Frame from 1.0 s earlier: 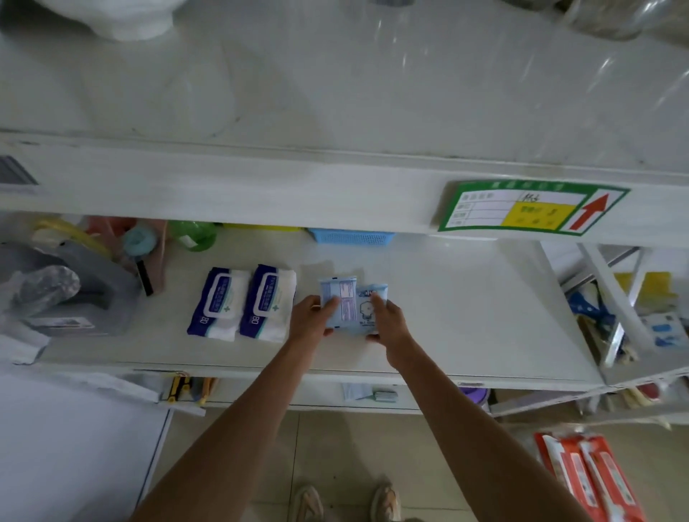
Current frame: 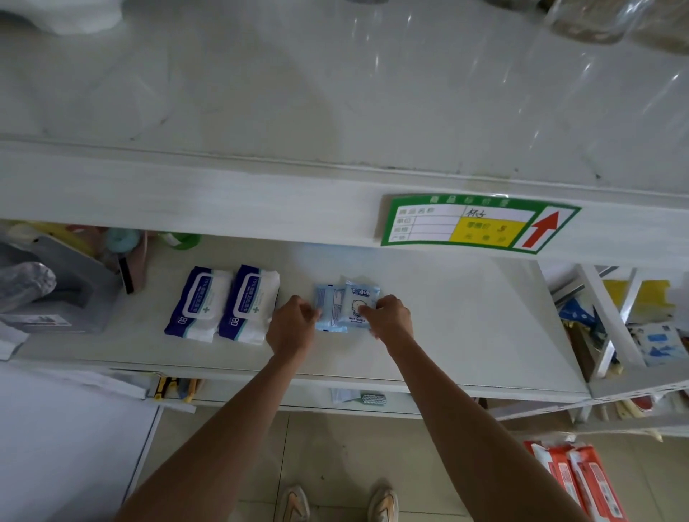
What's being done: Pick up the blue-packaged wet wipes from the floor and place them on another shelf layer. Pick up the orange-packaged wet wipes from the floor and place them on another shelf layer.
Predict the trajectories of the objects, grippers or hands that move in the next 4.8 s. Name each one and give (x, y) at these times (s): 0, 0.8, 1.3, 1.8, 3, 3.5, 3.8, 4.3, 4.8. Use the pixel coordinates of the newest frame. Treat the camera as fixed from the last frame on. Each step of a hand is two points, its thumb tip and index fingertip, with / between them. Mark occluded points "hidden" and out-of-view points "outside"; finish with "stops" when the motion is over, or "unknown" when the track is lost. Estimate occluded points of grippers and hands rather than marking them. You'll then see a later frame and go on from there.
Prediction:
light blue wipes pack with text label: (329, 308) (324, 307) (314, 305) stops
orange wet wipes pack: (559, 477) (559, 477) (559, 477) (559, 477) (562, 490) (584, 505) (557, 486) (483, 435) (432, 336)
orange wet wipes pack: (595, 484) (595, 484) (595, 484) (595, 484) (593, 489) (618, 502) (602, 483) (560, 434) (491, 329)
left hand: (319, 306)/(310, 309) (316, 321)/(301, 317) (517, 410)/(523, 411) outside (578, 494)/(555, 488) (609, 513)/(589, 506) unknown
right hand: (356, 307)/(368, 313) (360, 312)/(376, 309) (510, 414)/(499, 412) outside (597, 494)/(607, 490) (625, 507)/(629, 502) unknown

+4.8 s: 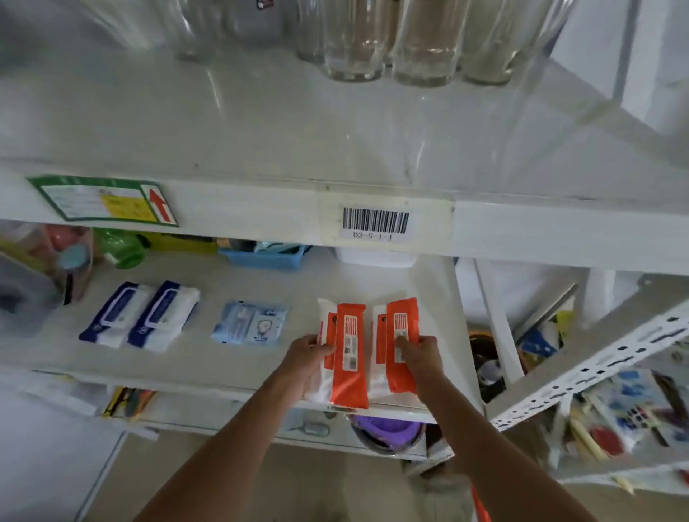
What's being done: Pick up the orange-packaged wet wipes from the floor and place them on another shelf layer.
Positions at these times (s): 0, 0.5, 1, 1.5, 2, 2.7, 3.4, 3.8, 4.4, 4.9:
orange wet wipes pack: (341, 353) (354, 326) (352, 325) (360, 344) stops
orange wet wipes pack: (396, 347) (400, 326) (395, 325) (412, 348) stops
orange and white patterned wipes pack: hidden hidden hidden outside outside outside outside (428, 508) (362, 329) (356, 321)
orange wet wipes pack: hidden hidden hidden outside outside outside outside (502, 519) (415, 350) (399, 324)
left hand: (336, 347)/(337, 346) (349, 317)/(339, 316) (356, 325)/(343, 318) outside outside outside outside (444, 492)/(432, 504) (359, 317)/(349, 321) (347, 300)/(343, 316)
right hand: (395, 338)/(404, 340) (400, 316)/(416, 323) (405, 333)/(427, 329) outside outside outside outside outside/(498, 508) (424, 350)/(424, 347) (396, 304)/(416, 309)

